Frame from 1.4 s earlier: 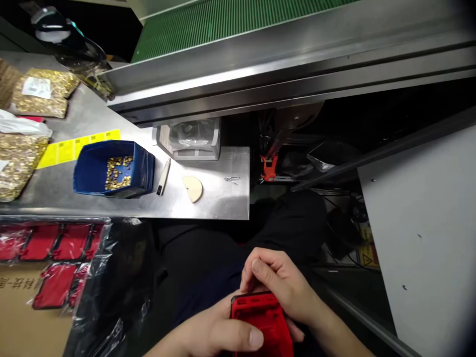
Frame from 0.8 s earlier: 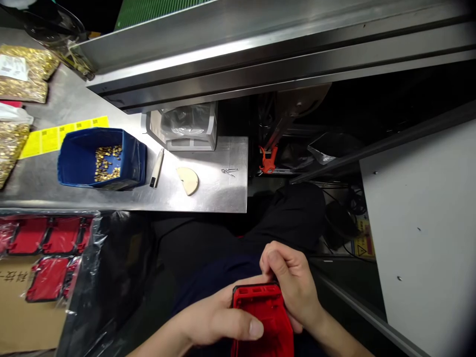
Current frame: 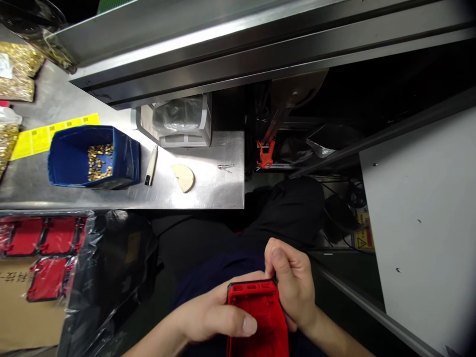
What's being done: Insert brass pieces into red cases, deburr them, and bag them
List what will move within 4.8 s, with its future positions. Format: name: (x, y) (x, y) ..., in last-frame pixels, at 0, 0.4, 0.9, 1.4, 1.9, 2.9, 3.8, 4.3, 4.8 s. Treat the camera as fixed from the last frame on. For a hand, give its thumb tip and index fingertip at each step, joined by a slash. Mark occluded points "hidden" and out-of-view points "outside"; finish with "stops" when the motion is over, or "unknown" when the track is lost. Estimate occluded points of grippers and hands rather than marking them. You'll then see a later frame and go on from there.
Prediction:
red and black plastic case: (258, 321) (258, 321) (247, 317) (225, 305) (234, 286) (240, 288) (235, 308) (234, 290) (230, 287)
small metal nail clipper: (225, 167) (225, 167) (225, 167) (221, 172) (249, 217) (237, 257) (235, 266) (252, 265) (233, 272)
left hand: (259, 337)/(284, 313) (258, 333)/(287, 311) outside/(271, 267) (200, 337)/(237, 249) (225, 305)/(241, 239) (242, 307)/(247, 242) (228, 300)/(257, 277) (227, 310)/(243, 242) (241, 322)/(244, 242)
right hand: (273, 249)/(268, 280) (281, 250)/(268, 281) (258, 222)/(259, 219) (222, 175)/(222, 173) (249, 223)/(248, 216) (250, 264)/(243, 262) (252, 276)/(241, 268) (257, 270)/(257, 267) (236, 283)/(233, 282)

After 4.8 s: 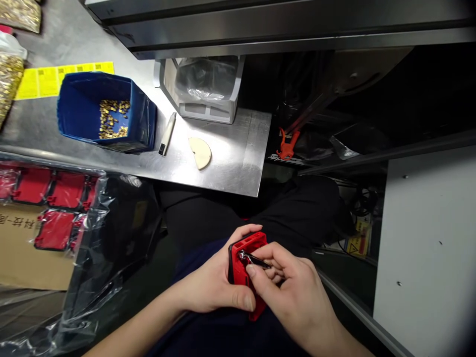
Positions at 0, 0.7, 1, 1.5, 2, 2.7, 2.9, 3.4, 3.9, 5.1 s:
red and black plastic case: (249, 274) (223, 259) (204, 256) (205, 252) (220, 237) (250, 236) (254, 230) (251, 227) (242, 227) (248, 239)
small metal nail clipper: (251, 259) (265, 195) (230, 163) (236, 167) (240, 166) stops
left hand: (263, 312)/(263, 230) (218, 272)/(229, 217) (188, 259)/(210, 216) (206, 270)/(210, 213) (210, 242)/(224, 201) (239, 207)/(254, 205) (237, 209)/(252, 202) (244, 234)/(237, 192) (225, 220)/(225, 188) (228, 217)/(242, 203)
right hand: (252, 270)/(249, 268) (258, 202)/(262, 194) (227, 164)/(232, 161) (230, 170)/(234, 162) (251, 252)/(239, 243) (253, 241)/(249, 243) (264, 229)/(254, 233) (260, 244)/(253, 236) (250, 250)/(246, 241) (255, 256)/(253, 258)

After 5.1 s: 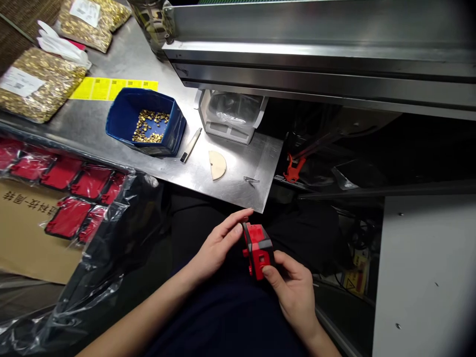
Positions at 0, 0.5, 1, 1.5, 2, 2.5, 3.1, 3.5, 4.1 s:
red and black plastic case: (257, 250) (255, 253) (251, 242) (253, 246) (255, 238) (254, 233) (247, 243) (249, 244) (244, 247)
left hand: (243, 225)/(255, 215) (256, 227)/(265, 229) (244, 214)/(254, 224) (251, 222)/(257, 221) (252, 233)/(256, 214) (256, 256)/(247, 206) (258, 258)/(249, 218) (251, 253)/(247, 215) (249, 221)/(251, 215)
right hand: (262, 268)/(260, 269) (258, 259)/(255, 261) (253, 256)/(247, 256) (250, 241)/(244, 243) (259, 226)/(250, 225) (258, 239)/(250, 238) (260, 230)/(261, 255) (254, 250)/(247, 258) (244, 261)/(245, 267)

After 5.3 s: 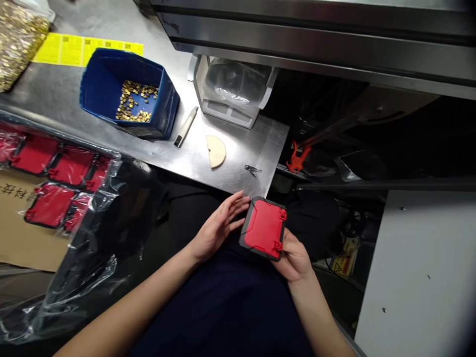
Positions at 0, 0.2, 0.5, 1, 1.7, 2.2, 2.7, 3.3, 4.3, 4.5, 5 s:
red and black plastic case: (263, 228) (255, 231) (222, 235) (191, 252) (190, 259) (193, 254) stops
beige half-round sponge pad: (216, 151) (216, 151) (216, 151) (213, 149) (214, 262) (207, 260) (213, 257) (214, 255) (210, 250) (215, 249) (234, 217)
left hand: (228, 204)/(245, 193) (219, 202)/(248, 200) (203, 201)/(235, 204) (180, 228)/(202, 219) (184, 227)/(203, 228) (187, 222)/(207, 228) stops

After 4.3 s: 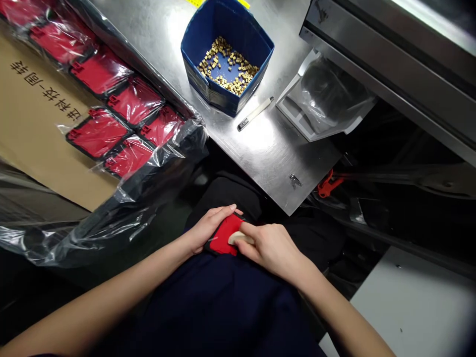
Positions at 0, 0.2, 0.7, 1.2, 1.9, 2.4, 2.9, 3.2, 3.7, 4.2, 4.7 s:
beige half-round sponge pad: (238, 238) (243, 239) (277, 219) (248, 247) (242, 244) (243, 242) (239, 235) (237, 238) (233, 249) (220, 249) (261, 203)
left hand: (237, 205)/(243, 216) (236, 204)/(243, 215) (234, 204)/(244, 217) (237, 204)/(246, 218) (242, 207)/(246, 217) (240, 206)/(246, 217) (240, 205)/(246, 216) (240, 205)/(246, 216) (244, 207)/(248, 219) stops
right hand: (241, 241)/(247, 243) (242, 240)/(247, 242) (270, 212)/(270, 220) (250, 247)/(250, 248) (247, 244)/(252, 249) (245, 244)/(249, 248) (244, 243)/(250, 247) (244, 243)/(250, 247) (234, 252)/(240, 253) (230, 254)/(232, 250) (264, 214)/(262, 210)

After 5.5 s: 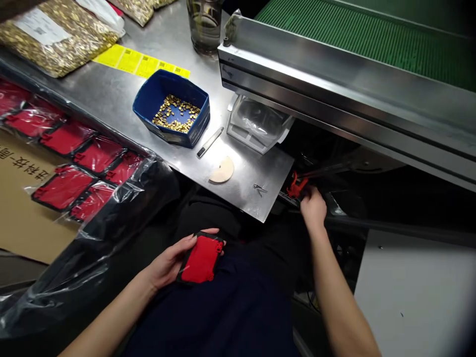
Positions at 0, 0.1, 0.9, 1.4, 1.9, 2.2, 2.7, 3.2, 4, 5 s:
red and black plastic case: (202, 258) (202, 259) (216, 254) (215, 256) (227, 281) (189, 241) (181, 233) (212, 255) (204, 260) (238, 209)
orange air blow gun: (297, 185) (295, 187) (274, 267) (254, 266) (282, 268) (281, 249) (253, 273) (279, 263) (295, 183) (300, 182)
left hand: (198, 236)/(215, 231) (199, 238)/(215, 231) (214, 246)/(218, 224) (212, 248)/(217, 225) (216, 302)/(246, 248) (177, 227)/(196, 216) (159, 219)/(188, 217) (211, 279)/(224, 225) (210, 245)/(211, 231) (239, 198)/(238, 190)
right hand: (305, 194)/(301, 186) (304, 193)/(299, 182) (286, 269)/(280, 262) (268, 269)/(269, 264) (290, 275)/(298, 274) (277, 263)/(286, 259) (266, 281)/(263, 276) (284, 272)/(288, 270) (298, 186)/(292, 178) (263, 184)/(265, 182)

